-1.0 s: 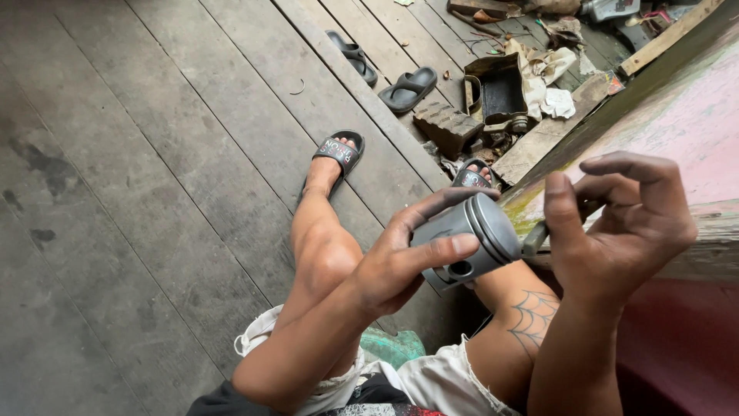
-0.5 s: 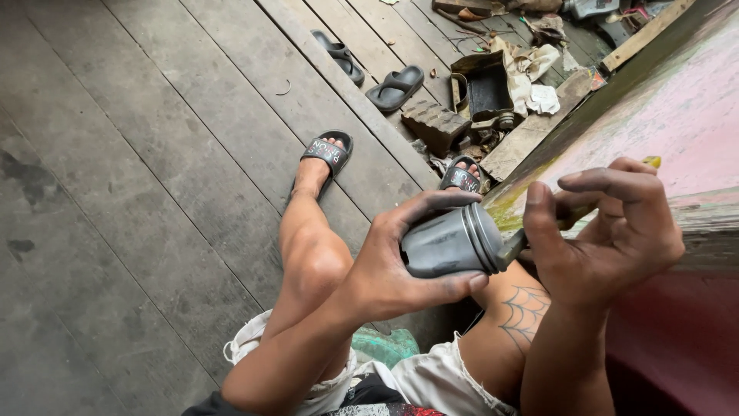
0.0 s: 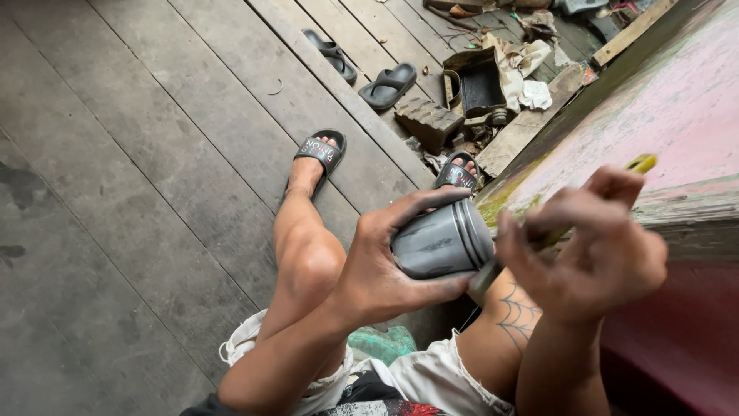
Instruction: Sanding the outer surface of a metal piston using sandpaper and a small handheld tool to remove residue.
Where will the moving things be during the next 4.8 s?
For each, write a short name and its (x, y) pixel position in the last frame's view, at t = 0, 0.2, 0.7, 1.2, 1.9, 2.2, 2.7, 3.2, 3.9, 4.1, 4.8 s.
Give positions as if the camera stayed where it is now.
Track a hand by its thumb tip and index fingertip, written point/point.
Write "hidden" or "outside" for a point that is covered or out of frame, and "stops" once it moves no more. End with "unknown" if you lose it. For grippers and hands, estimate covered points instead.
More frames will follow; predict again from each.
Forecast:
slim yellow-handled sanding tool: (559, 229) (547, 226) (564, 212) (559, 226) (560, 209) (559, 211) (552, 228) (552, 238) (562, 207) (556, 214) (561, 207)
right hand: (518, 202)/(540, 206) (518, 191)/(540, 197) (527, 193)/(547, 199) (517, 201)/(536, 206) (524, 191)/(547, 192) (527, 193)/(549, 194) (517, 203)/(534, 208) (519, 204)/(535, 210) (524, 184)/(548, 183) (518, 191)/(542, 195) (522, 185)/(546, 188)

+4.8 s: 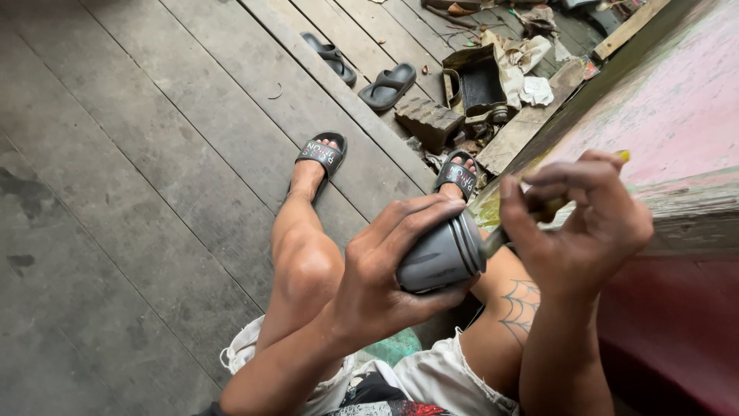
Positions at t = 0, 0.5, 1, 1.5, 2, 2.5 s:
slim yellow-handled sanding tool: (550, 207) (557, 208) (548, 228) (540, 237) (548, 215) (551, 207)
right hand: (511, 185)/(534, 188) (515, 183)/(536, 189) (507, 198)/(525, 205) (503, 204)/(521, 210) (508, 190)/(531, 194) (508, 185)/(533, 186)

